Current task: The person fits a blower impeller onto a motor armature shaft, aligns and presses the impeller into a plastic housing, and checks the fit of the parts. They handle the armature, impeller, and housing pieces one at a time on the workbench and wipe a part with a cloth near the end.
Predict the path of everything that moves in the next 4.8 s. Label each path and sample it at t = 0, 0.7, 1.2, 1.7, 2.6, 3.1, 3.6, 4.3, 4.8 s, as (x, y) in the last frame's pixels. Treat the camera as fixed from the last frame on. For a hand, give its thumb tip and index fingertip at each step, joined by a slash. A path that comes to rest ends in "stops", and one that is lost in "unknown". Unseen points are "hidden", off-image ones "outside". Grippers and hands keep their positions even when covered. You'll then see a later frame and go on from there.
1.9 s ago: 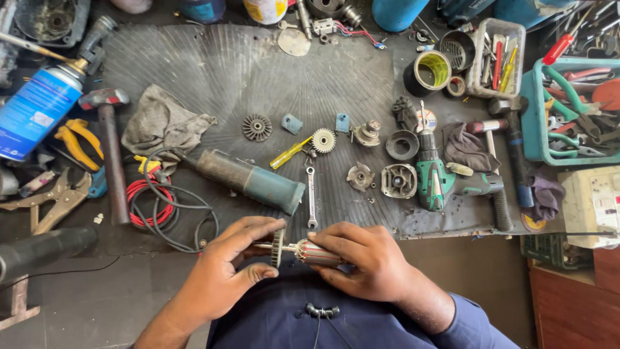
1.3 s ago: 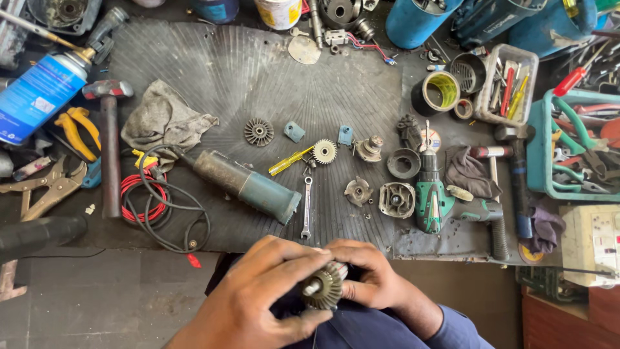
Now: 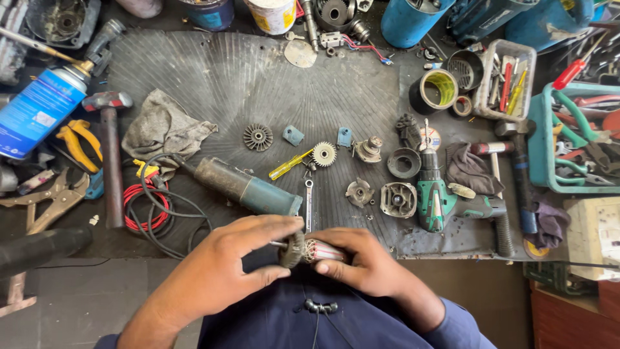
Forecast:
motor armature with impeller fan: (312, 251) (297, 270) (298, 277) (307, 269) (318, 272) (325, 281) (338, 288) (359, 298) (328, 275)
left hand: (287, 278)/(298, 220) (272, 283)/(282, 249) (282, 298)/(289, 258) (289, 295)/(289, 241) (355, 315)/(311, 206) (363, 310)/(345, 262) (285, 236)/(281, 250) (327, 235)/(330, 235) (361, 291)/(353, 238)
right hand: (321, 272)/(308, 243) (324, 284)/(306, 261) (313, 296)/(307, 264) (312, 291)/(304, 253) (319, 308)/(303, 277) (325, 308)/(308, 262) (335, 289)/(326, 256) (338, 296)/(321, 261) (327, 308)/(306, 267)

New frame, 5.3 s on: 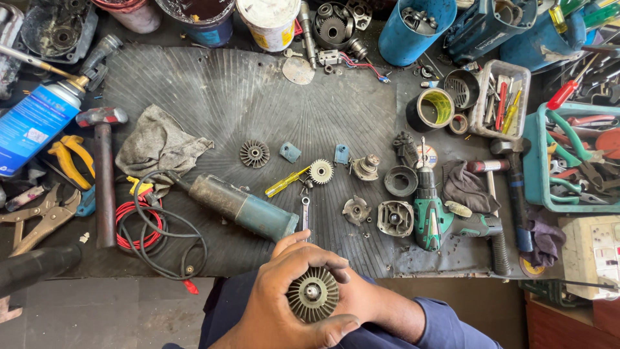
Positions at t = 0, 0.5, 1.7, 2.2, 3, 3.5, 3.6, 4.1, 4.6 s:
motor armature with impeller fan: (313, 294) (310, 281) (311, 289) (300, 317) (128, 324) outside outside (303, 269) (380, 237)
teal grinder motor housing with cord: (242, 207) (242, 207) (242, 207) (242, 207) (242, 207) (242, 207) (242, 207) (220, 192) (260, 290)
left hand: (351, 334)/(336, 265) (350, 315)/(327, 233) (336, 315)/(338, 286) (322, 348)/(325, 307) (48, 311)/(115, 252) outside/(109, 320) outside/(124, 318) (237, 263)/(248, 209) (299, 307)/(287, 239)
right hand: (312, 328)/(294, 277) (303, 316)/(290, 268) (308, 323)/(291, 281) (291, 342)/(278, 297) (143, 343)/(160, 289) (127, 345)/(155, 315) (139, 344)/(167, 315) (290, 279)/(303, 252) (393, 249)/(383, 216)

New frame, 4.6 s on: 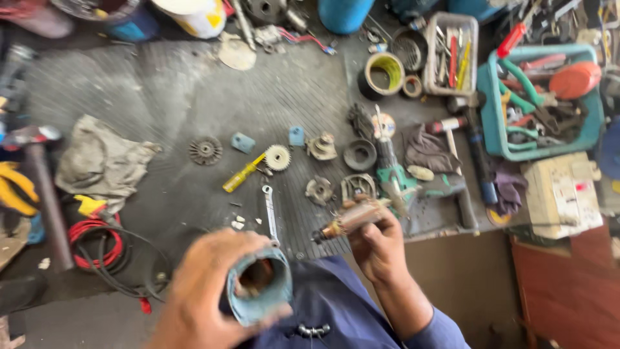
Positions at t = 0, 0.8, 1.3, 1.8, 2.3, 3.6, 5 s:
motor armature with impeller fan: (355, 220) (292, 328) (266, 233) (286, 217) stops
teal grinder motor housing with cord: (258, 286) (231, 303) (207, 314) (197, 307) (208, 317) (235, 209) (146, 228)
black plastic baffle ring: (359, 155) (359, 155) (359, 155) (355, 155) (232, 312) (193, 263) (259, 252)
left hand: (281, 301)/(257, 238) outside/(132, 316) outside/(139, 316) outside/(144, 297) outside/(153, 299) outside (134, 283)/(132, 264)
right hand: (371, 228)/(359, 198) (286, 335)/(288, 289) (265, 247)/(279, 229) (347, 165)/(360, 158) (193, 330)/(184, 309) (214, 229)/(221, 203) (223, 236)/(188, 253)

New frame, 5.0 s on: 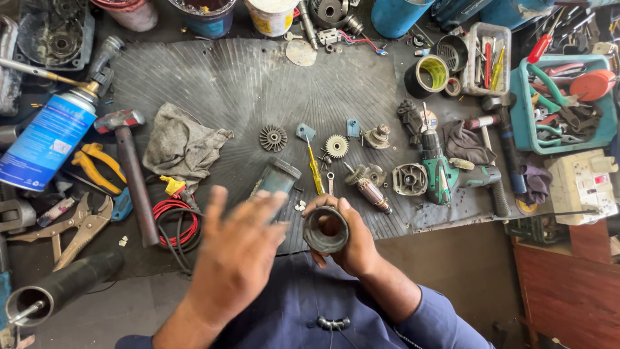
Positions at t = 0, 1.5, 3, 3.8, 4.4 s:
black plastic baffle ring: (325, 230) hidden hidden hidden (310, 254)
grey cloth rag: (182, 143) (323, 203) (289, 231) (326, 261) (281, 251)
left hand: (279, 233)/(289, 213) (293, 221)/(286, 201) (300, 256)/(307, 241) (310, 251)/(321, 241) (283, 241)/(288, 230)
right hand: (346, 197)/(307, 214) (331, 205)/(307, 200) (329, 216)/(312, 211) (327, 226)/(328, 212) (318, 252)/(312, 231)

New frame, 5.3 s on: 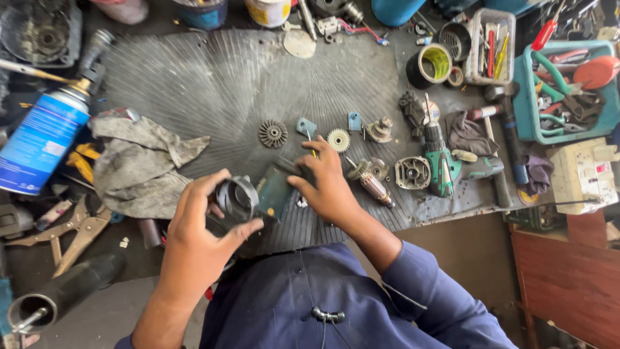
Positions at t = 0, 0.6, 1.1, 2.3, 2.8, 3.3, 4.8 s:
motor armature with impeller fan: (374, 185) (374, 185) (374, 185) (374, 185) (374, 185) (369, 185) (333, 252)
teal grinder motor housing with cord: (272, 192) (293, 291) (301, 302) (295, 317) (288, 306) (269, 290) (323, 291)
black plastic baffle ring: (237, 198) (249, 284) (280, 306) (269, 314) (276, 297) (264, 282) (306, 270)
left hand: (260, 226)/(225, 175) (261, 325)/(237, 234) (272, 348)/(279, 268) (298, 340)/(265, 274) (285, 311)/(263, 304) (288, 290)/(259, 241) (345, 332)/(326, 250)
right hand: (288, 185)/(296, 163) (296, 305)/(274, 252) (296, 311)/(280, 255) (287, 329)/(271, 267) (302, 322)/(273, 276) (357, 202)/(369, 168) (340, 280)/(332, 251)

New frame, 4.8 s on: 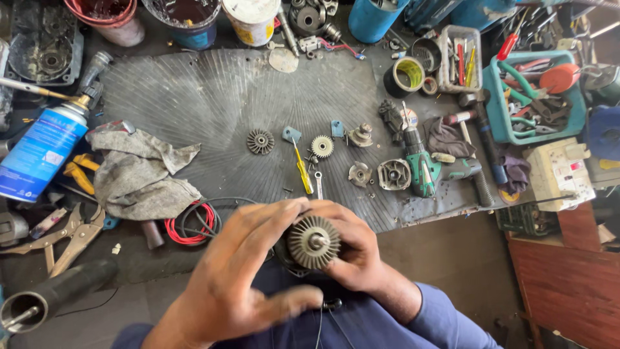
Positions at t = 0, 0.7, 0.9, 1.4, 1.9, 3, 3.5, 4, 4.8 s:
motor armature with impeller fan: (314, 242) (302, 250) (300, 252) stops
teal grinder motor housing with cord: (294, 260) (311, 245) (309, 246) (310, 250) (306, 251) stops
black plastic baffle ring: (284, 252) (311, 239) (309, 238) (314, 252) stops
left hand: (313, 295)/(290, 212) (302, 255)/(317, 237) (292, 257)/(310, 239) (293, 254)/(306, 238) (287, 254)/(296, 236) (287, 265)/(303, 241) (288, 260)/(292, 248) (284, 260)/(305, 229) (291, 259)/(293, 246)
right hand: (316, 260)/(308, 233) (292, 293)/(282, 212) (293, 298)/(279, 217) (293, 300)/(285, 221) (292, 301)/(281, 223) stops

